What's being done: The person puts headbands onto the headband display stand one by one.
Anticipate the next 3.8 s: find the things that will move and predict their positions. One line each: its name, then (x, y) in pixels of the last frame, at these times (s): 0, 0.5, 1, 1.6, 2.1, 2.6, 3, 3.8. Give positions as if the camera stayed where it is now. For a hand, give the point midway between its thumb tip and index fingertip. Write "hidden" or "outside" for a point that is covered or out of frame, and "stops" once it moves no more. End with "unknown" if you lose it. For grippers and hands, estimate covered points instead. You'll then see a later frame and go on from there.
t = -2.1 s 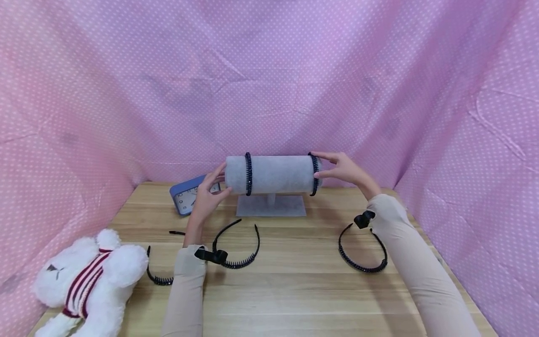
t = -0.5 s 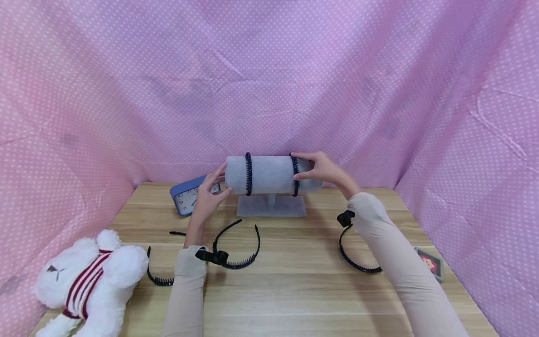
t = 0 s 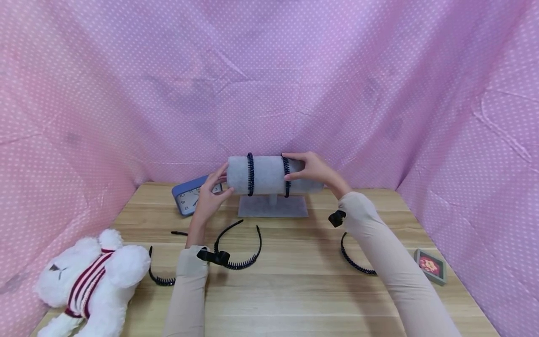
black toothed headband: (287, 172) (282, 174) (276, 174) (270, 174) (265, 174) (260, 174) stops
right hand: (281, 167) (276, 166) (270, 166) (263, 166) (258, 167) (253, 167) (253, 167) (268, 174)

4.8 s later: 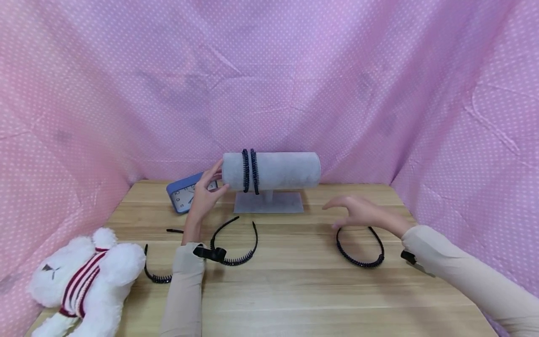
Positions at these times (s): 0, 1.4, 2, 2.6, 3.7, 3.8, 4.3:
black toothed headband: (360, 258) (344, 254) (335, 244) (332, 225) (337, 202) (337, 200) (340, 191)
right hand: (327, 220) (336, 251) (331, 251) (331, 230) (336, 203) (337, 200) (341, 189)

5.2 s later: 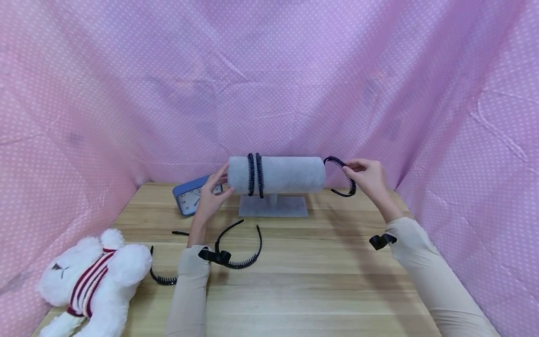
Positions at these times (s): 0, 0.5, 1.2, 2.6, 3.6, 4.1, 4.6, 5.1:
black toothed headband: (344, 172) (336, 169) (324, 171) (320, 173) (309, 173) (301, 173) (296, 174) (289, 174)
right hand: (344, 166) (333, 161) (323, 165) (320, 168) (307, 171) (299, 171) (293, 169) (287, 167)

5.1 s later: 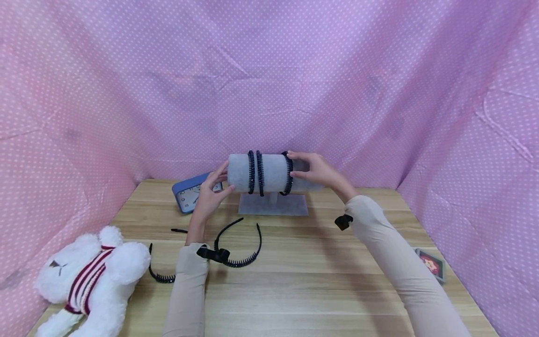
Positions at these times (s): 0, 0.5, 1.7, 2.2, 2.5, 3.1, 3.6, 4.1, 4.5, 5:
black toothed headband: (290, 172) (289, 172) (286, 172) (284, 172) (284, 172) (279, 172) (274, 172) (271, 172) stops
right hand: (288, 165) (286, 164) (281, 162) (280, 160) (279, 160) (276, 159) (271, 160) (266, 161) stops

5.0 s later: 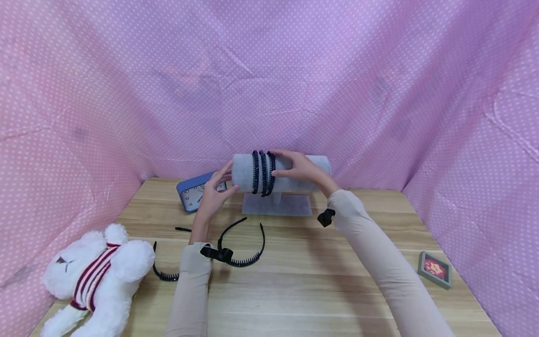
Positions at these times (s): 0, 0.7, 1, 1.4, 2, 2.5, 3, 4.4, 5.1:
black toothed headband: (242, 256) (242, 256) (242, 256) (242, 256) (242, 256) (242, 256) (242, 258) (257, 264) (262, 255)
right hand: (269, 162) (273, 167) (275, 179) (273, 209) (260, 249) (253, 263) (251, 267) (263, 274) (272, 261)

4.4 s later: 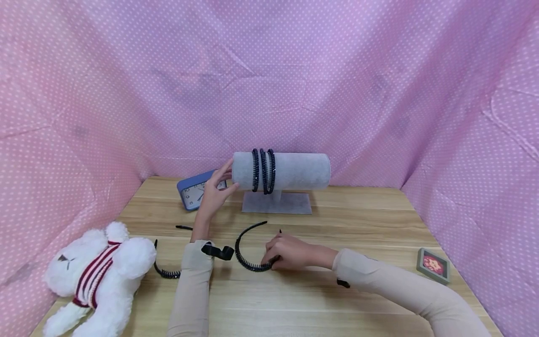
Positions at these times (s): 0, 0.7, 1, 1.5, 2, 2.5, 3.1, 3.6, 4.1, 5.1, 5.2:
black toothed headband: (257, 261) (262, 252) (268, 242) (278, 230) (291, 221) (307, 213) (332, 205) (353, 190) (356, 180) (341, 167) (339, 167)
right hand: (263, 271) (272, 258) (278, 248) (288, 235) (302, 226) (320, 214) (343, 207) (363, 193) (365, 183) (347, 172) (346, 172)

